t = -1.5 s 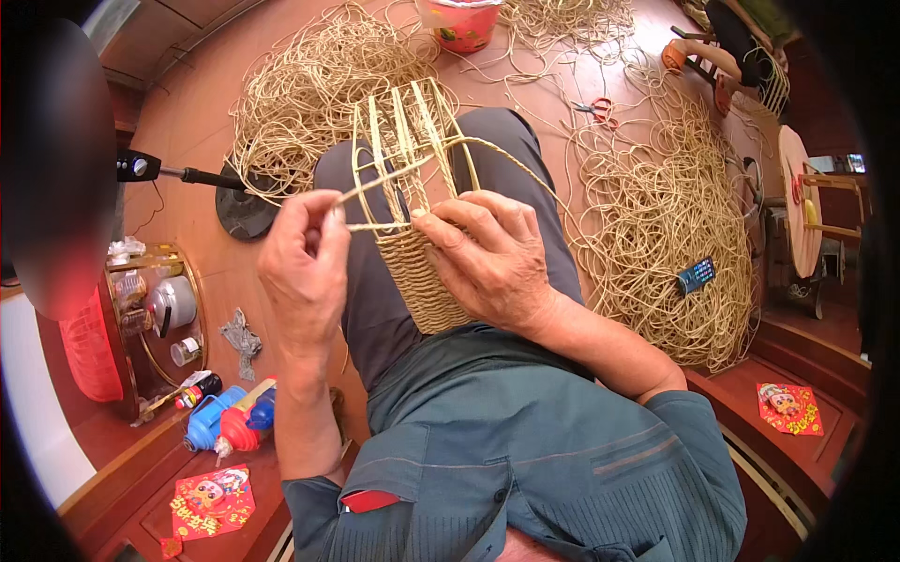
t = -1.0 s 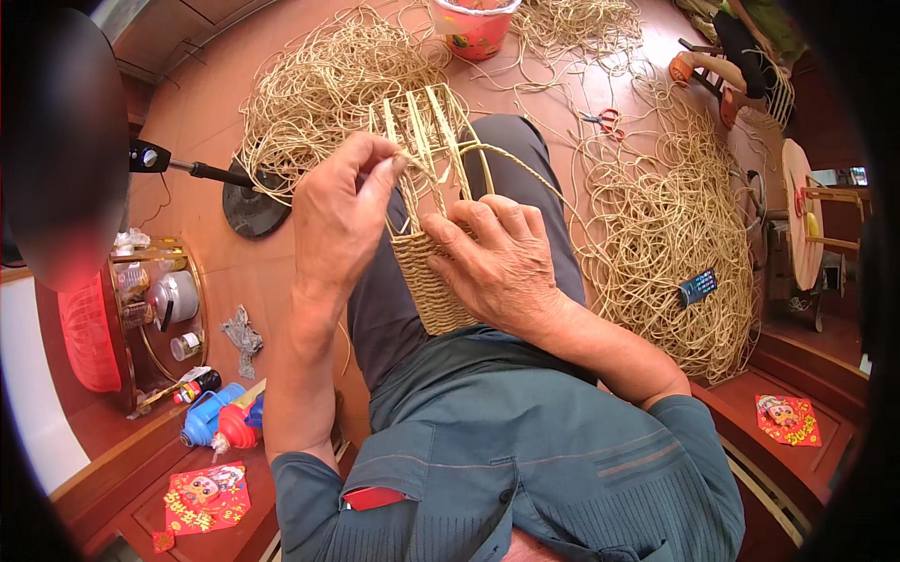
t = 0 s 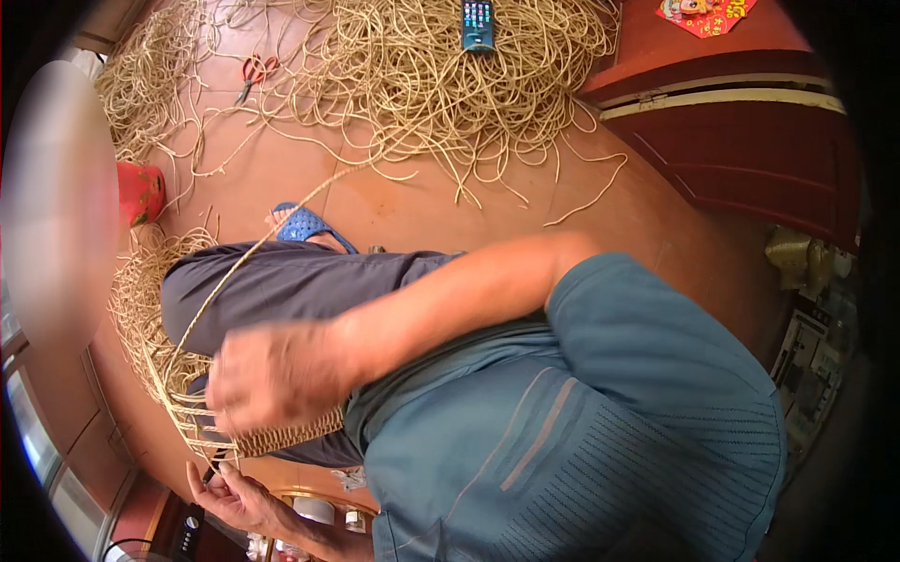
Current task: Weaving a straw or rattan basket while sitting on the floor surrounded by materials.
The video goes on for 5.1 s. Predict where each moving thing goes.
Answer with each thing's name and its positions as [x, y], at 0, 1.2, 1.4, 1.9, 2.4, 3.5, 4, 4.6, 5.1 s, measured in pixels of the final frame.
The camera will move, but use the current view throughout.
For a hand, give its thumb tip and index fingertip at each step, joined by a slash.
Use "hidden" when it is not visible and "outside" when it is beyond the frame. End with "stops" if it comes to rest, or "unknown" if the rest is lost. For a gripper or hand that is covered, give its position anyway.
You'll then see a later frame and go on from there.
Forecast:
partly woven straw basket: [239, 405] [304, 359] [304, 347] [279, 312] [240, 304] [223, 334] [219, 325] stops
long straw weaving cord: [190, 330] [230, 318] [218, 295] [185, 281] [185, 341] [245, 391] [214, 394] [197, 362] [298, 446]
left hand: [219, 467]/[189, 465] [247, 435]/[235, 419] [248, 423]/[229, 404] [231, 391]/[211, 372] [219, 398]/[199, 388] [265, 552]/[262, 557] [222, 468]/[228, 463] [206, 419]/[212, 410] outside
right hand: [256, 413]/[236, 408] [391, 224]/[401, 241] [407, 209]/[417, 223] [224, 314]/[213, 299] [185, 331]/[192, 322] [231, 421]/[231, 408] [226, 412]/[228, 400] stops

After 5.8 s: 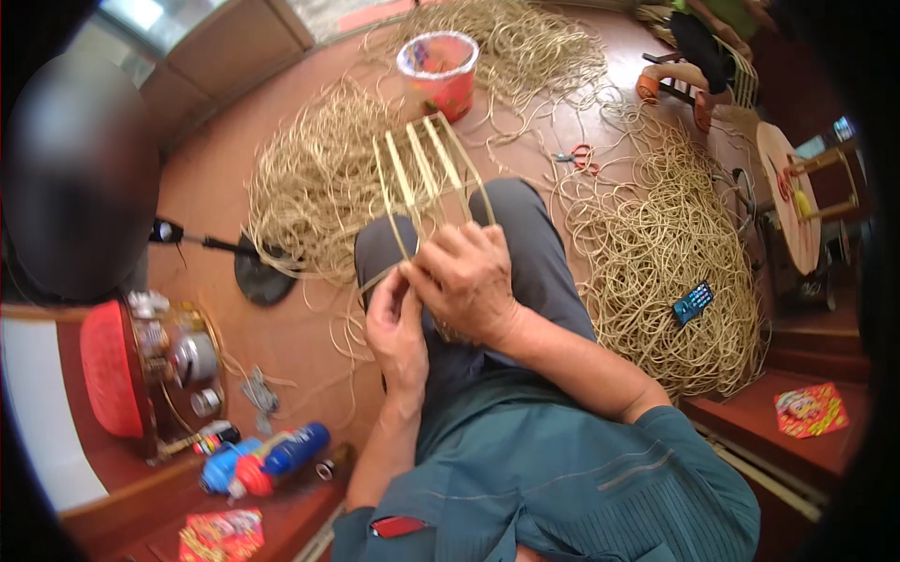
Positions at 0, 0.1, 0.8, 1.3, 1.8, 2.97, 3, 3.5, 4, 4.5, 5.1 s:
partly woven straw basket: [442, 232] [444, 234] [463, 226] [477, 221] [473, 234] [450, 251] [451, 250] [455, 245] [459, 241] [453, 234] [452, 238]
long straw weaving cord: [373, 281] [372, 284] [375, 287] [356, 321] [421, 318] [484, 345] [484, 345] [472, 346] [476, 349] [502, 344] [499, 328]
left hand: [415, 282]/[406, 261] [418, 283]/[412, 258] [413, 266]/[425, 249] [439, 276]/[426, 265] [197, 357]/[203, 356] [402, 264]/[397, 259] [403, 265]/[399, 261] [407, 271]/[411, 260] [404, 269]/[412, 258] [408, 270]/[412, 260] [414, 271]/[409, 260]
right hand: [411, 269]/[429, 270] [419, 268]/[430, 266] [435, 259]/[431, 252] [449, 265]/[479, 265] [747, 182]/[742, 186] [460, 528]/[456, 543] [475, 528]/[482, 538] [488, 268]/[471, 251] [452, 263]/[438, 250] [429, 262]/[431, 254] [462, 278]/[481, 264]

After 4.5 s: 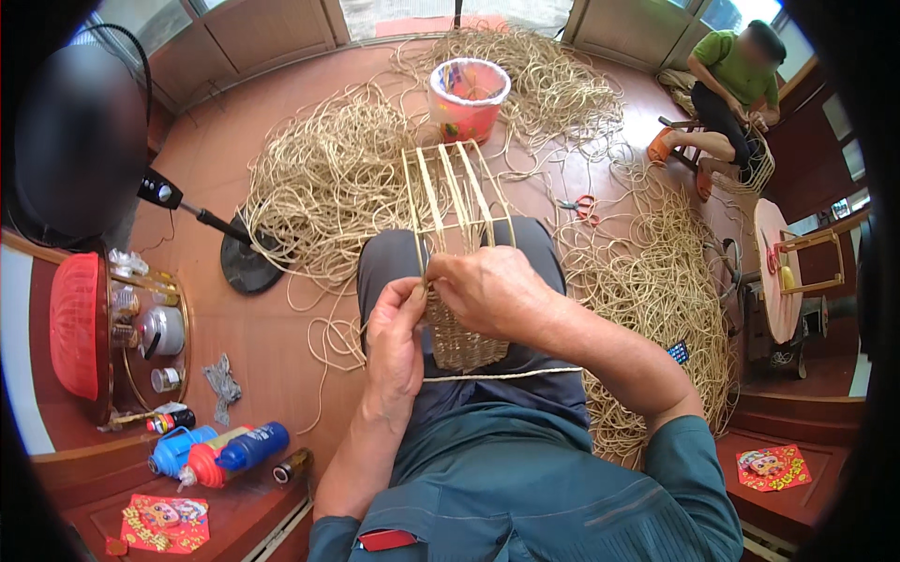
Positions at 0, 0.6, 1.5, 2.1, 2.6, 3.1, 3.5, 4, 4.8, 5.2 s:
long straw weaving cord: [499, 375] [501, 359] [509, 245] [524, 242] [478, 202] [487, 224] [473, 221] [474, 226] [471, 236] [466, 237]
left hand: [418, 288]/[423, 280] [426, 291]/[425, 279] [445, 290]/[451, 281] [458, 274]/[456, 272] [464, 288]/[460, 278] [480, 294]/[495, 268] [480, 304]/[502, 267] [491, 299]/[506, 271] [475, 297]/[498, 274] [468, 304]/[495, 275]
right hand: [442, 285]/[444, 277] [474, 306]/[494, 296] [555, 222]/[569, 226] [527, 258]/[525, 200] [472, 257]/[467, 182] [524, 265]/[528, 231] [507, 253]/[511, 229] [515, 270]/[511, 239] [511, 271]/[508, 231] [517, 266]/[518, 229]

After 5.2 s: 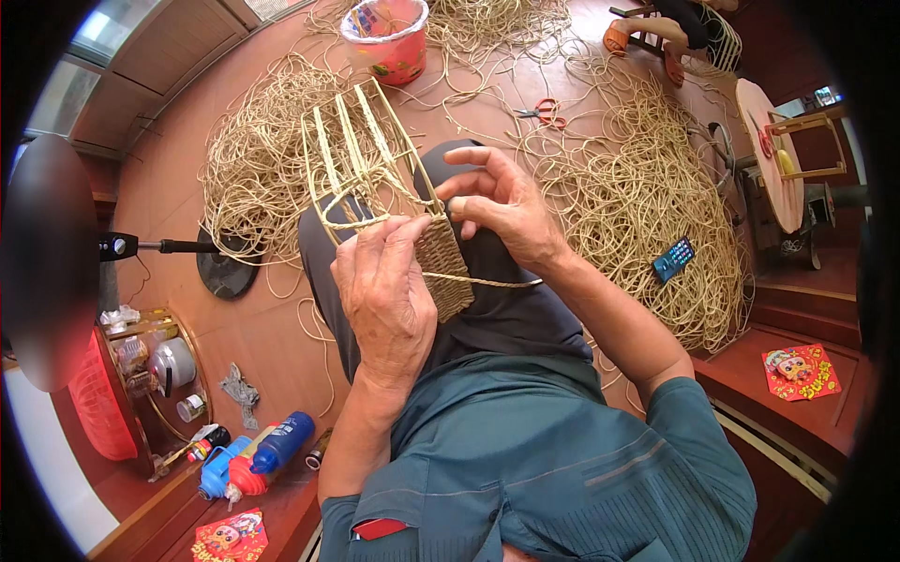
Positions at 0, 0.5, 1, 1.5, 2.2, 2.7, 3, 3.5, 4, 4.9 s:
long straw weaving cord: [394, 183] [411, 198] [529, 181] [504, 196] [564, 180] [490, 206] [464, 208] [474, 216] [439, 190] [481, 192]
left hand: [407, 258]/[425, 219] [399, 261]/[414, 226] [297, 279]/[304, 262] [282, 267]/[284, 250] [323, 264]/[328, 250] [327, 250]/[321, 234] [345, 248]/[332, 234] [457, 229]/[460, 211] [418, 212]/[410, 210] [414, 193]/[410, 181]
right hand: [455, 200]/[450, 157] [450, 197]/[441, 165] [610, 160]/[611, 146] [656, 158]/[659, 135] [714, 170]/[715, 168] [547, 196]/[538, 161] [471, 206]/[472, 201] [483, 219]/[492, 214] [463, 240]/[461, 200] [427, 204]/[426, 160]

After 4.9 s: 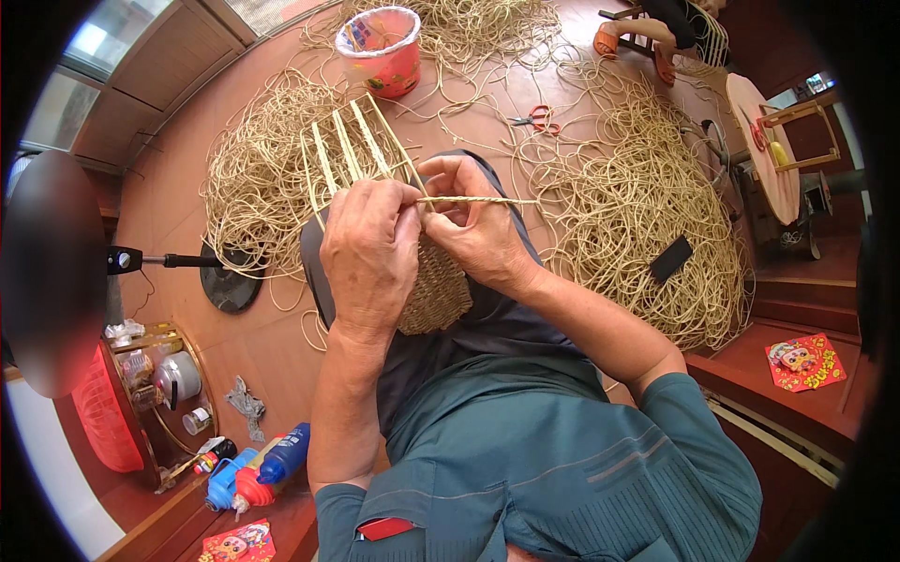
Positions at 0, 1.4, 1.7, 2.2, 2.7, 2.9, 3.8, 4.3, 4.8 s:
long straw weaving cord: [475, 200] [453, 184] [457, 187] [465, 199] [588, 209] [618, 217] [474, 201] [515, 196] [452, 185]
left hand: [410, 203]/[406, 191] [405, 202]/[399, 199] [404, 197]/[400, 192] [406, 204]/[400, 197] [460, 212]/[463, 204] [463, 209]/[465, 200] [406, 224]/[399, 223] [409, 221]/[402, 223] [402, 216]/[394, 219]
right hand: [424, 214]/[422, 171] [444, 237]/[414, 215] [439, 232]/[412, 212] [493, 191]/[481, 177] [686, 219]/[693, 216] [749, 253]/[751, 250] [527, 201]/[518, 187] [660, 201]/[662, 178] [453, 248]/[422, 208]

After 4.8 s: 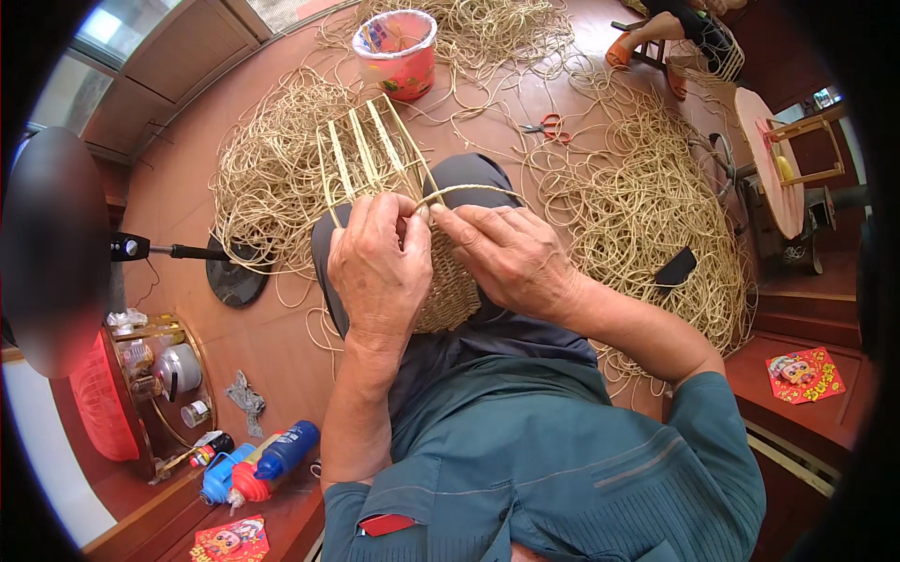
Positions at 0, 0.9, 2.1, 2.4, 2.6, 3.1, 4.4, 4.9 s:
long straw weaving cord: [467, 187] [457, 175] [424, 166] [421, 159] [428, 168] [301, 263] [464, 242] [287, 318]
left hand: [418, 215]/[410, 217] [427, 195]/[409, 141] [367, 211]/[339, 163] [376, 221]/[335, 165] [365, 242]/[341, 201] [219, 284]/[227, 272] [317, 290]/[318, 289] [236, 311]/[232, 291]
right hand: [466, 248]/[439, 207] [455, 241]/[443, 218] [415, 276]/[395, 238] [416, 274]/[397, 240] [417, 273]/[397, 239] [369, 272]/[382, 265] [358, 285]/[377, 281] [361, 284]/[379, 282]

